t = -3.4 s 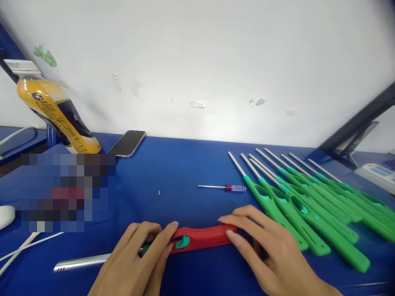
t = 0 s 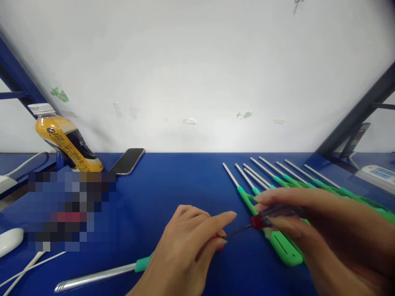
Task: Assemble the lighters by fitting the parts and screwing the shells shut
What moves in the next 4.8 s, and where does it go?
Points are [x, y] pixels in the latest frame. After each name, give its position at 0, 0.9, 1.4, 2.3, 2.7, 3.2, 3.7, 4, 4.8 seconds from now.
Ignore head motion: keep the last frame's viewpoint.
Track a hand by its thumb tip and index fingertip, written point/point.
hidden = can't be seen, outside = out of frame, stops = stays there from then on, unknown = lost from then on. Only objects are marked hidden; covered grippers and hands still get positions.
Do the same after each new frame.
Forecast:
red long-neck lighter: [176, 251] [167, 249] [167, 250] [166, 249] [213, 244] stops
small screwdriver with purple and red handle: [257, 222] [242, 221] [234, 221] [233, 217] [230, 217] [229, 221] [226, 224] [228, 221] [227, 217]
left hand: [217, 234]/[238, 217] [210, 233]/[227, 231] [211, 231]/[226, 236] [209, 235]/[224, 231] [207, 232]/[219, 234] [207, 252]/[215, 244] stops
right hand: [272, 213]/[265, 195] [240, 217]/[228, 212] [244, 213]/[232, 208] [240, 207]/[230, 201] [243, 209]/[223, 196] [238, 214]/[215, 202] [239, 226]/[212, 203] [237, 221]/[215, 207] [238, 215]/[216, 192]

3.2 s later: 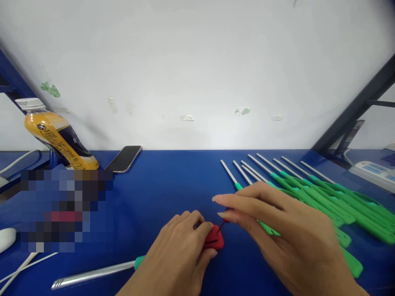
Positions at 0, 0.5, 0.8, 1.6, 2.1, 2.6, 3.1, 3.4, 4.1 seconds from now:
right hand: [236, 210]/[213, 198] [237, 221]/[210, 200] [235, 217]/[213, 203] [236, 211]/[214, 188] [241, 212]/[213, 186] [232, 213]/[214, 195] [241, 207]/[217, 189] [230, 216]/[213, 200] [232, 211]/[212, 196]

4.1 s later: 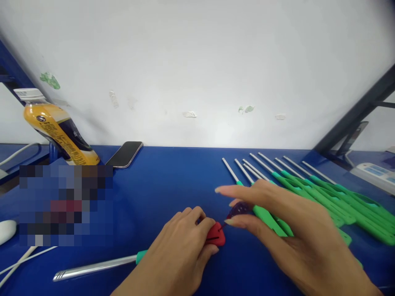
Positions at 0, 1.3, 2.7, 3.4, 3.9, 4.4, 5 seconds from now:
red long-neck lighter: [213, 235] [197, 217] hidden [222, 227] [209, 227] stops
small screwdriver with purple and red handle: [231, 216] [274, 203] hidden hidden [289, 212] [255, 199] [254, 201]
left hand: [208, 244]/[215, 238] [238, 262]/[247, 253] unknown
right hand: [237, 208]/[217, 193] [303, 195]/[304, 185] unknown

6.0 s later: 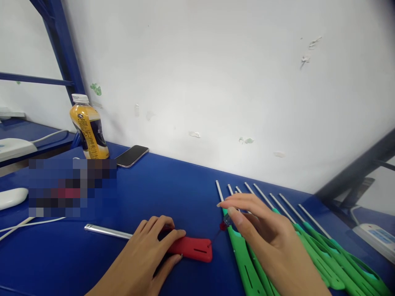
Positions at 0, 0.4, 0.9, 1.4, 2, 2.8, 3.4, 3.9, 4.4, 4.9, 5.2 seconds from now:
right hand: [229, 210]/[219, 204] [225, 212]/[220, 217] [229, 210]/[218, 207] [227, 208]/[218, 206] [226, 210]/[216, 207] [221, 215]/[214, 212] [218, 221]/[210, 219] [217, 224]/[213, 223] [221, 218]/[210, 211] [219, 222]/[211, 222] [217, 223]/[211, 221]

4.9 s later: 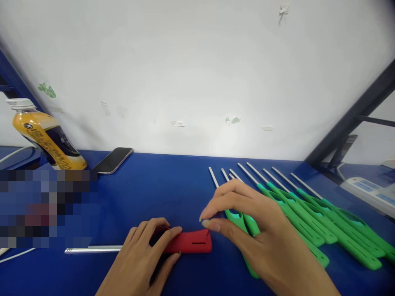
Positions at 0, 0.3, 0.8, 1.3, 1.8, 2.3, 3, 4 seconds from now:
small screwdriver with purple and red handle: [210, 221] [212, 218] [223, 197] [282, 242] [280, 239] [279, 237] [284, 241] [215, 216]
right hand: [210, 215]/[199, 219] [207, 217]/[198, 218] [221, 201]/[203, 198] [211, 231]/[206, 240] [213, 229]/[210, 240] [216, 225]/[210, 237] [209, 228]/[208, 237] [213, 200]/[206, 202]

